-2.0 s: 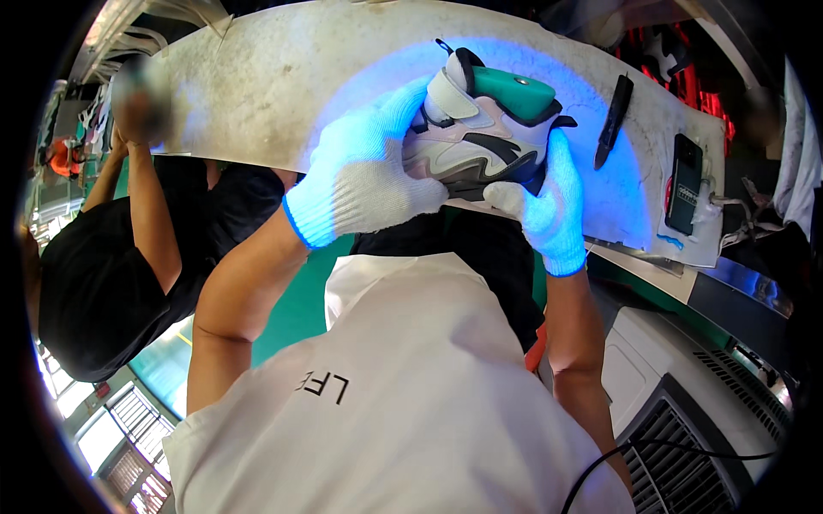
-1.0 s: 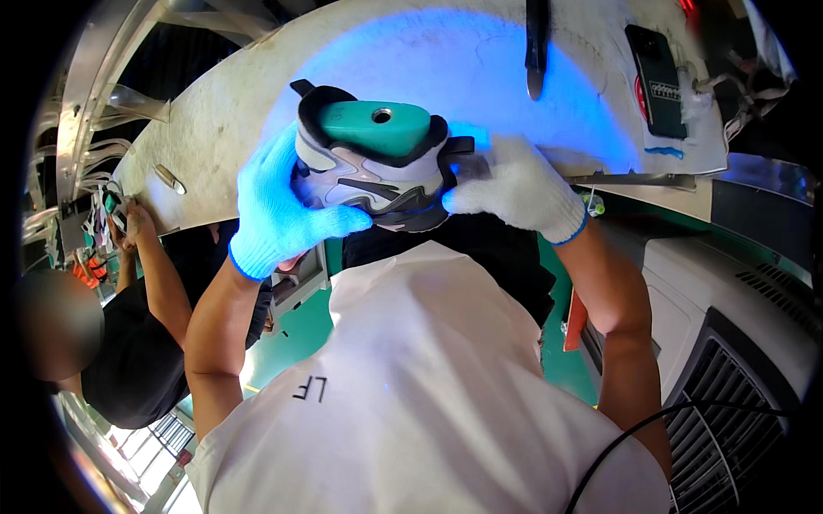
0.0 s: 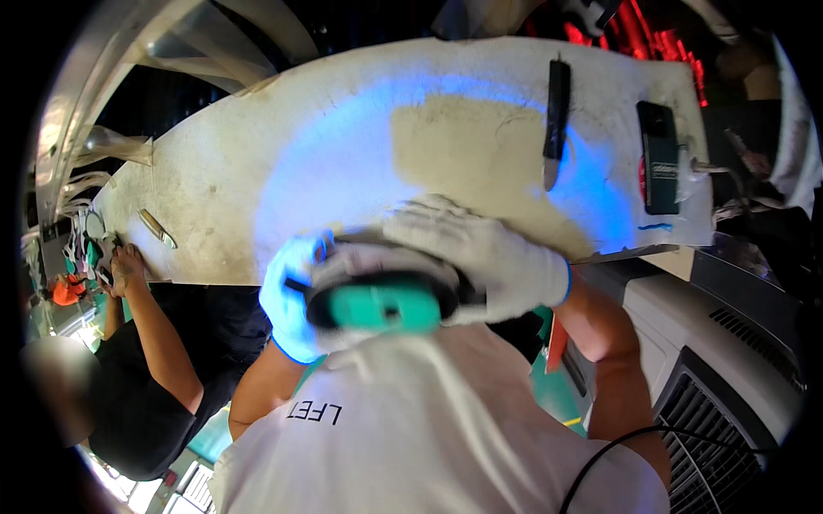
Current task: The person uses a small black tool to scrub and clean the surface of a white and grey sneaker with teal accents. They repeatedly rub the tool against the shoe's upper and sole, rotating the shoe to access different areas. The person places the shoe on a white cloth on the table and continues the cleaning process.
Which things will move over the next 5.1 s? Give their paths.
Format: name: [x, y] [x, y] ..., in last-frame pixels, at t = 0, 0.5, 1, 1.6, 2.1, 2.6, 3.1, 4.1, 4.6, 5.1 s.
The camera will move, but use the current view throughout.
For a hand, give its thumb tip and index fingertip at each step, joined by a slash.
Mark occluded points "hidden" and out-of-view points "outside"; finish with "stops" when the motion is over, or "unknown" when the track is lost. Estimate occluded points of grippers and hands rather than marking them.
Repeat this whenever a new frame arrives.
grey and black sneaker on teal last: [383, 280] [377, 155] [368, 144] [348, 159] hidden hidden hidden hidden hidden hidden
black-handled knife tool: [556, 122] [524, 98] [474, 188] [548, 124] [566, 123] [555, 138] hidden hidden hidden hidden
left hand: [375, 301]/[342, 254] [372, 222]/[314, 136] [349, 207]/[317, 131] [334, 230]/[299, 169] unknown
right hand: [441, 307]/[392, 229] [507, 116]/[545, 74] [453, 201]/[463, 181] [534, 113]/[579, 79] [544, 122]/[588, 89] [524, 132]/[563, 96] [532, 136]/[567, 106] [515, 133]/[545, 105] [521, 129]/[549, 99] [522, 135]/[549, 108]

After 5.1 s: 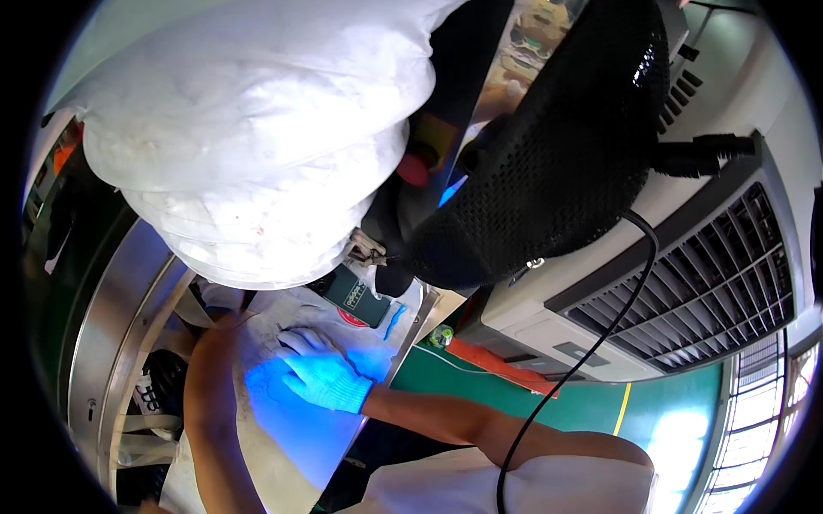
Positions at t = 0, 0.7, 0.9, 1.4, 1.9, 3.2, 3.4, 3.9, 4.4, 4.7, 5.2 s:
grey and white sneaker upper on teal last: hidden hidden [204, 313] [229, 470] [218, 482] [274, 495] [268, 498] outside outside outside outside
black sole with pink tread: hidden hidden hidden hidden [69, 233] [298, 437] [290, 441] outside outside outside outside
left hand: [215, 337]/[206, 331] [187, 278]/[178, 277] [172, 317]/[173, 307] [210, 513]/[218, 497] [269, 439]/[225, 428] [326, 511]/[319, 510] outside/[305, 513] outside outside outside outside
right hand: [289, 376]/[281, 350] [284, 377]/[277, 352] [289, 374]/[282, 348] [203, 330]/[184, 290] [81, 248]/[80, 231] [362, 461]/[328, 451] [346, 452]/[325, 453] [332, 513]/[310, 493] outside/[336, 510] outside outside

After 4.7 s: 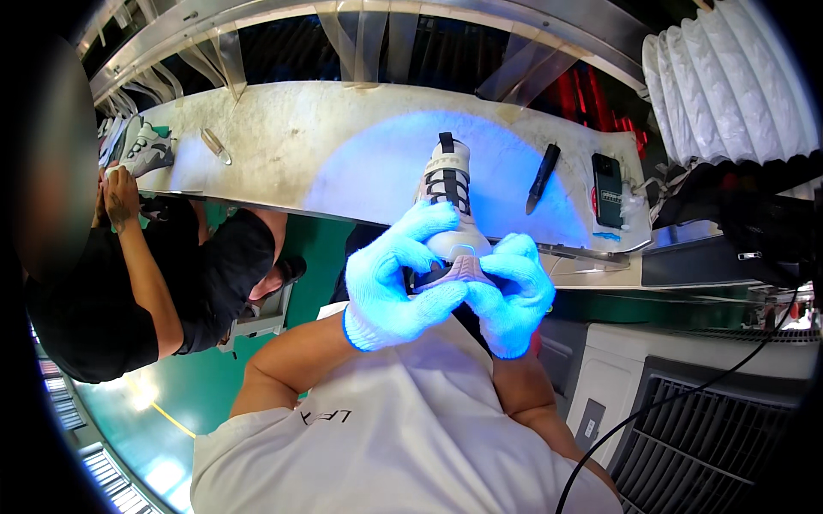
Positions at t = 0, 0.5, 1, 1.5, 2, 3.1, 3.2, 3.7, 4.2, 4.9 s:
grey and white sneaker upper on teal last: [449, 206] [447, 201] [445, 207] [439, 206] [441, 192] [412, 180] [412, 177] [409, 164] [402, 160] [405, 157]
black sole with pink tread: [457, 274] [461, 275] [445, 276] [429, 289] [414, 256] [398, 227] [396, 225] [385, 203] [380, 195] [361, 192]
left hand: [469, 286]/[426, 271] [469, 279]/[431, 273] [439, 291]/[420, 239] [414, 277]/[417, 244] [407, 273]/[410, 222] [372, 224]/[370, 177] [377, 224]/[376, 176] [373, 204]/[369, 157] [366, 201]/[363, 155] [393, 187]/[353, 152]
right hand: [449, 284]/[474, 263] [467, 278]/[484, 275] [439, 261]/[466, 258] [393, 286]/[448, 219] [387, 260]/[442, 210] [378, 242]/[427, 195] [372, 242]/[418, 191] [374, 230]/[418, 178] [372, 223]/[415, 170] [355, 209]/[395, 162]

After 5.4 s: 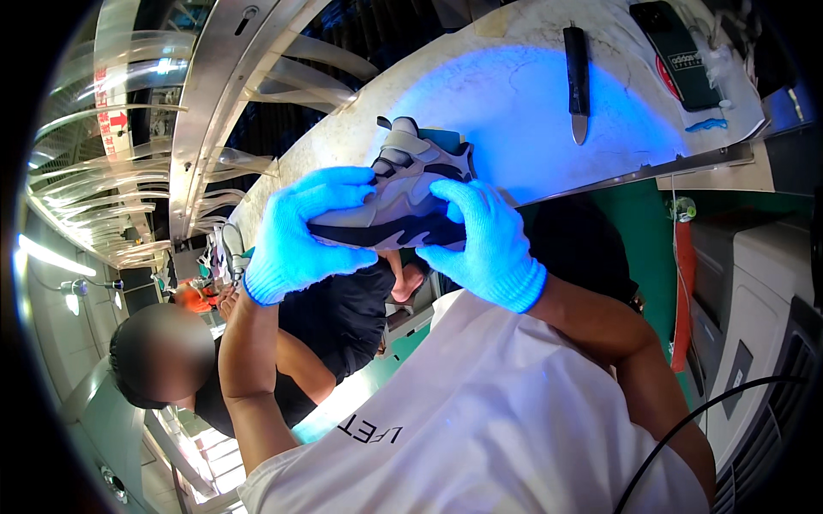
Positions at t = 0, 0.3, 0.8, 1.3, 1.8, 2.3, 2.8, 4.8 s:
grey and white sneaker upper on teal last: [405, 184] [402, 183] [403, 171] [410, 170] [386, 185] [447, 167] [455, 171] [453, 233]
black sole with pink tread: [396, 233] [395, 231] [388, 219] [409, 216] [379, 227] [475, 236] [504, 195] [479, 336]
left hand: [369, 260]/[366, 194] [363, 259]/[365, 200] [350, 245]/[357, 189] [401, 223]/[382, 168] [327, 256]/[358, 152] [451, 224]/[414, 106] [489, 262]/[468, 230] [496, 359]/[473, 308]
right hand: [425, 246]/[435, 181] [423, 242]/[437, 180] [412, 236]/[424, 159] [410, 238]/[409, 169] [429, 255]/[445, 159] [490, 237]/[504, 174] [496, 257]/[524, 180] [486, 358]/[461, 311]

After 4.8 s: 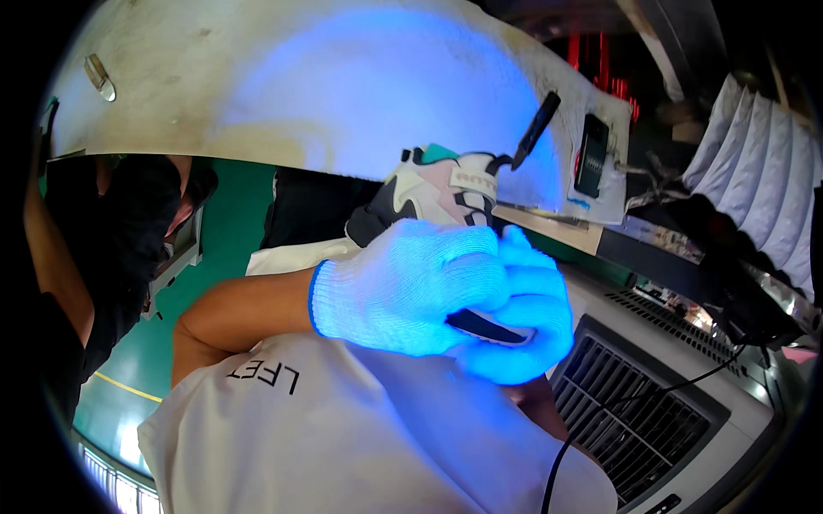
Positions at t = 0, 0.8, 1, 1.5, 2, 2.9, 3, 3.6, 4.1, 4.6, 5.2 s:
grey and white sneaker upper on teal last: [437, 206] [446, 176] [436, 153] [436, 136] [441, 138] [422, 59] [410, 87] [528, 155] [524, 168] [504, 155] [549, 181]
black sole with pink tread: [469, 324] [471, 281] [489, 253] [436, 196] [438, 190] [421, 120] [463, 123] [581, 185] [571, 187] [570, 174] [578, 189]
left hand: [474, 344]/[487, 298] [468, 299]/[469, 241] [472, 257]/[495, 204] [394, 210]/[408, 164] [413, 192]/[414, 148] [368, 106]/[418, 40] [411, 155]/[454, 57] [515, 207]/[552, 107] [507, 223]/[549, 105] [485, 196]/[496, 108] [492, 197]/[502, 127]
right hand: [447, 344]/[481, 301] [483, 323]/[500, 284] [487, 283]/[513, 240] [446, 223]/[479, 162] [461, 215]/[481, 149] [499, 77]/[470, 83] [499, 78]/[461, 72] [606, 229]/[601, 130] [539, 254]/[573, 113] [559, 211]/[580, 126] [603, 255]/[591, 122]

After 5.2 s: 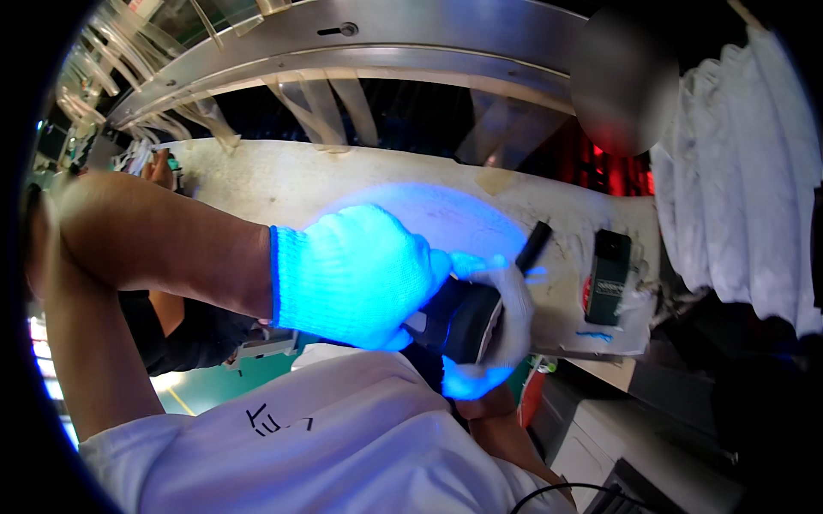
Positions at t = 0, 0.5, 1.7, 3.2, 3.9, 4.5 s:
black-handled knife tool: [531, 251] [531, 251] [531, 251] [365, 318] [351, 335] [340, 290]
grey and white sneaker upper on teal last: [427, 315] [463, 328] [402, 346] [325, 286] [317, 293] [322, 281]
black sole with pink tread: [473, 321] [501, 338] [435, 384] [327, 333] [338, 340] [332, 330]
left hand: [394, 327]/[408, 273] [433, 322]/[457, 296] [390, 400]/[393, 394] [327, 345]/[308, 256] [322, 340]/[313, 263] [317, 324]/[317, 266]
right hand: [445, 382]/[485, 253] [526, 355]/[549, 271] [449, 423]/[471, 357] [456, 241]/[405, 260] [427, 248]/[388, 273] [344, 216]/[350, 237]

